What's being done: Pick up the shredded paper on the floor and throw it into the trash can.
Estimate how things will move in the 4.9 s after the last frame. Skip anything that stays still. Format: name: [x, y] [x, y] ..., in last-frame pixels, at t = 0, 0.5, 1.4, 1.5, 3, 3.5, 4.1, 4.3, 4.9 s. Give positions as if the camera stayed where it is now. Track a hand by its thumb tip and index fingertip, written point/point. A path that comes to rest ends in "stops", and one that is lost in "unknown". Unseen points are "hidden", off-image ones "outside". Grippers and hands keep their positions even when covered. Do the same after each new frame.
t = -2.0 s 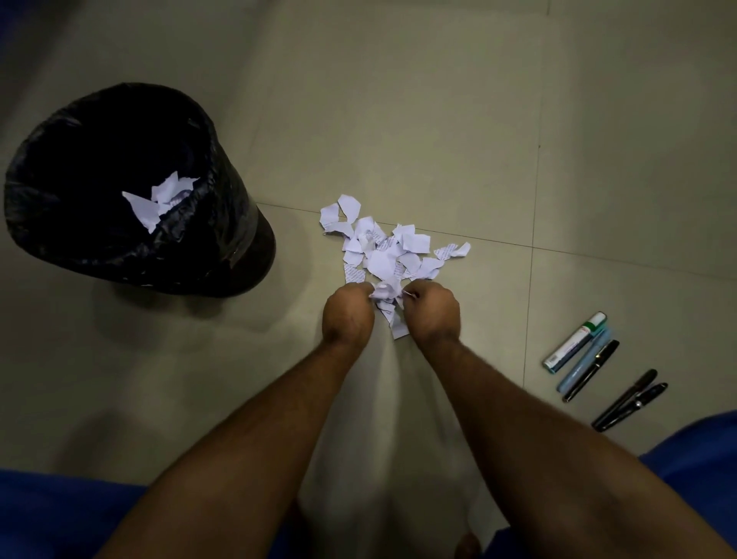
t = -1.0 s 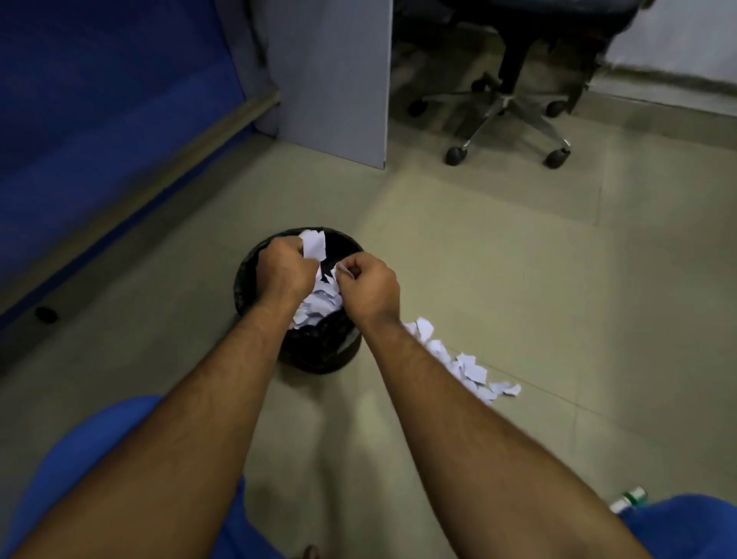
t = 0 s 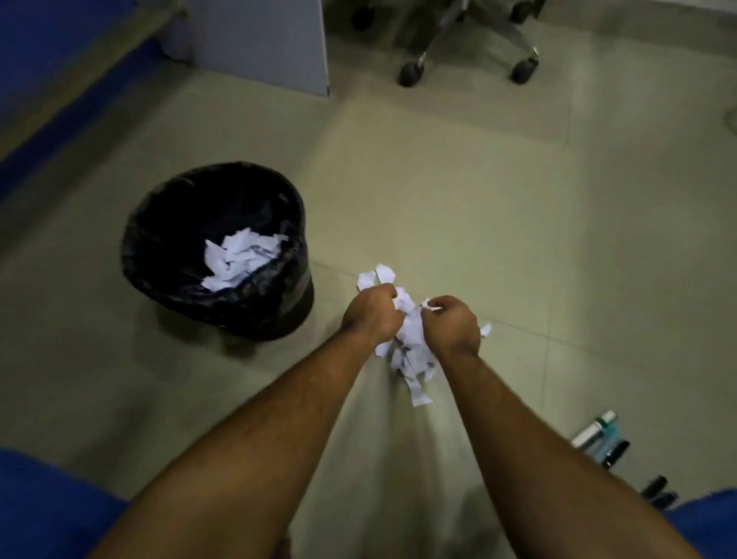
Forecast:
handful of white paper scraps: [410, 331] [423, 331] [416, 310] [406, 293] [241, 258] [241, 258] [241, 258] [241, 258] hidden
handful of white paper scraps: [377, 279] [377, 279] [377, 279] [377, 279] [377, 279] [406, 303] [403, 319] [403, 315] [277, 217]
left hand: [398, 312]/[398, 300] [407, 350]/[409, 341] [392, 304]/[399, 309] [378, 290]/[388, 290] [393, 289]/[393, 282] [409, 314]/[406, 304] [390, 321]/[400, 319] [387, 314]/[398, 318] [247, 210]/[268, 195]
right hand: [430, 307]/[429, 305] [428, 354]/[426, 344] [436, 300]/[431, 302] [430, 282]/[426, 284] [425, 292]/[431, 284] [426, 333]/[429, 315] [421, 327]/[411, 322] [419, 319]/[413, 311] [280, 212]/[270, 207]

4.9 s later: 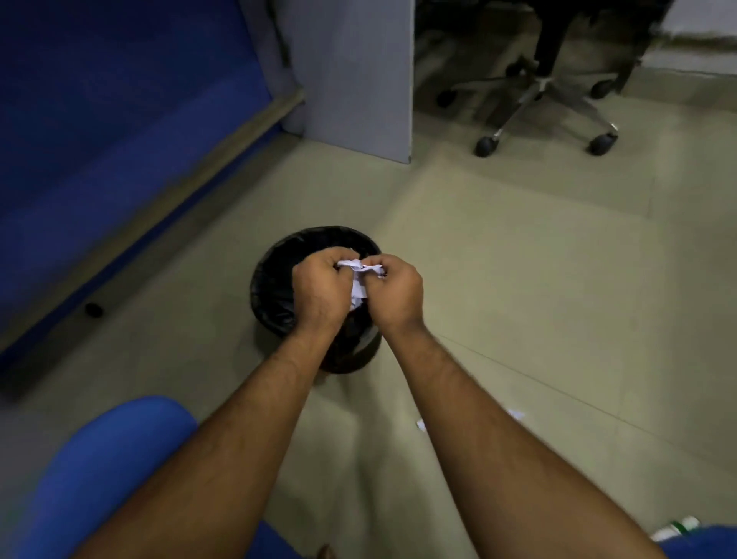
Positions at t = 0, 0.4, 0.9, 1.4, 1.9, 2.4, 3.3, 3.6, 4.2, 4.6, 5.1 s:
handful of white paper scraps: [360, 272] [322, 297] [322, 297] [322, 297] [322, 297] [322, 297] hidden hidden hidden hidden hidden
handful of white paper scraps: [454, 413] [454, 413] [454, 413] [454, 413] [465, 412] [457, 410] [395, 288] [321, 268] [324, 301] stops
left hand: [343, 269]/[360, 259] [314, 287]/[314, 264] [399, 287]/[403, 286] [430, 419]/[428, 396] [451, 418]/[450, 376] [440, 405]/[444, 403] [386, 295]/[396, 289] [308, 273]/[313, 269] [419, 311]/[422, 302] [446, 416]/[448, 395] [457, 409]/[454, 402]
right hand: [366, 272]/[359, 267] [339, 281]/[332, 271] [417, 274]/[414, 272] [466, 448]/[500, 432] [471, 433]/[490, 407] [467, 413]/[464, 412] [401, 295]/[399, 302] [316, 273]/[324, 286] [435, 301]/[435, 293] [490, 436]/[509, 419] [492, 414]/[492, 413]

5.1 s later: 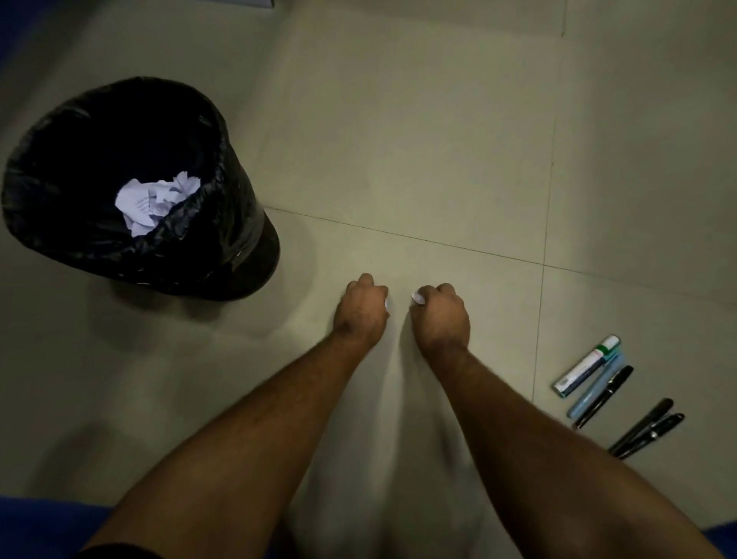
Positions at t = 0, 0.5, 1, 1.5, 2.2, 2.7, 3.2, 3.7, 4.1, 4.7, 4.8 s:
black lined trash can: [138, 190] [138, 190] [138, 190] [138, 190] [138, 190] [138, 190] [138, 190] [120, 188] [1, 163] outside outside
few small white paper scraps: [389, 303] [380, 306] [379, 311] [400, 310] [380, 299] [338, 238] [106, 183] [100, 194] hidden hidden hidden
left hand: [382, 301]/[379, 295] [376, 312]/[369, 286] [372, 308]/[373, 308] [391, 306]/[391, 307] [383, 292]/[373, 305] [332, 243]/[329, 251] [94, 203]/[87, 216] [130, 253]/[102, 245] [5, 198]/outside outside outside
right hand: [420, 296]/[421, 295] [397, 303]/[398, 305] [393, 307]/[389, 307] [411, 307]/[410, 308] [421, 313]/[417, 311] [352, 252]/[353, 251] [135, 179]/[149, 182] [147, 193]/[163, 187] [13, 154]/[28, 148] outside outside

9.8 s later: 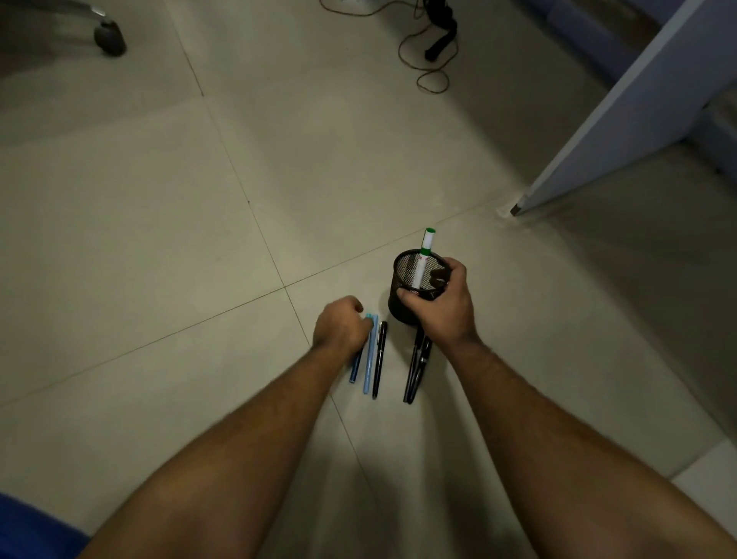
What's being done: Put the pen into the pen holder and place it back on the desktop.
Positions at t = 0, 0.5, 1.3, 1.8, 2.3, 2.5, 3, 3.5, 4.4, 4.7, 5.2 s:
black mesh pen holder: [418, 285] [421, 299] [426, 298] [427, 304] [419, 299] [423, 297] [443, 308] [449, 305] [460, 319] [457, 311] [465, 313]
white marker with green cap: [421, 260] [411, 272] [429, 271] [427, 274] [419, 269] [424, 266] [445, 275] [451, 271] [468, 287] [465, 279] [477, 282]
dark pen with teal cap: [359, 352] [362, 304] [413, 279] [416, 284] [413, 277] [412, 275] [431, 285] [437, 283] [447, 288] [450, 289] hidden
light blue pen: [371, 354] [371, 354] [371, 354] [367, 323] [399, 260] [415, 264] [438, 281] [442, 277] [457, 294] [455, 287] [464, 290]
slim black pen: [379, 360] [379, 360] [379, 360] [379, 360] [379, 360] [379, 360] [382, 330] [430, 279] [445, 294] [442, 288] [455, 288]
black capped pen: [412, 367] [412, 367] [412, 367] [412, 367] [412, 367] [412, 367] [412, 367] [412, 367] [396, 325] [432, 251] [449, 288]
left hand: [370, 315]/[360, 307] [370, 297]/[362, 296] [378, 327]/[370, 323] [376, 318]/[365, 319] [398, 259]/[395, 258] [384, 280]/[389, 281] [396, 319]/[383, 319] [430, 274]/[427, 276] [407, 320]/[395, 321] [429, 250]/[429, 248] [434, 351]/[415, 338]
right hand: [398, 291]/[438, 260] [398, 304]/[436, 271] [404, 303]/[440, 272] [408, 307]/[443, 277] [398, 304]/[432, 273] [400, 302]/[438, 272] [419, 311]/[460, 283] [427, 310]/[465, 281] [441, 323]/[478, 295] [436, 316]/[475, 289] [443, 315]/[484, 289]

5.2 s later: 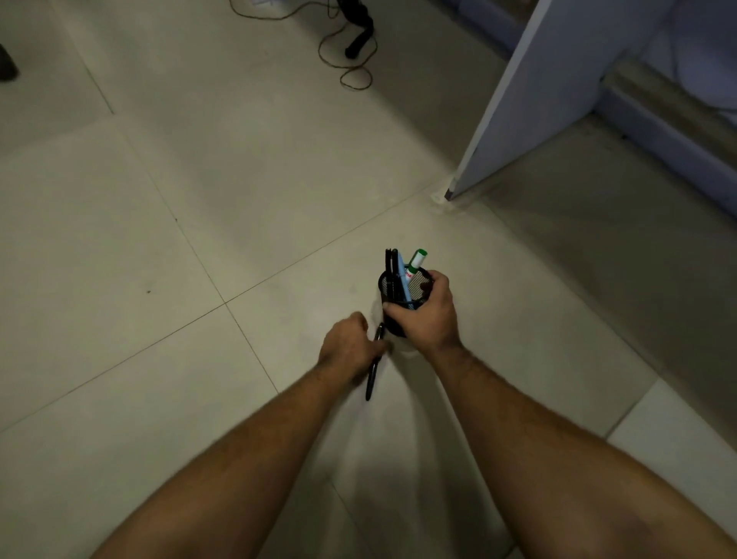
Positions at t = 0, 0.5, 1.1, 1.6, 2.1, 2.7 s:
black mesh pen holder: [405, 300] [400, 299] [362, 232] hidden hidden hidden
white marker with green cap: [413, 267] [407, 266] [390, 192] hidden hidden hidden
light blue pen: [403, 278] [398, 277] [373, 189] hidden hidden hidden
slim black pen: [395, 277] [389, 276] [364, 186] hidden hidden hidden
black capped pen: [389, 278] [382, 277] [356, 182] hidden hidden hidden
black pen with silver band: [375, 362] [349, 250] [363, 201] hidden hidden hidden
left hand: [384, 342]/[365, 333] [349, 247]/[348, 247] [306, 201]/[312, 210] unknown
right hand: [385, 305]/[422, 274] [383, 306]/[417, 276] [339, 238]/[390, 210] unknown

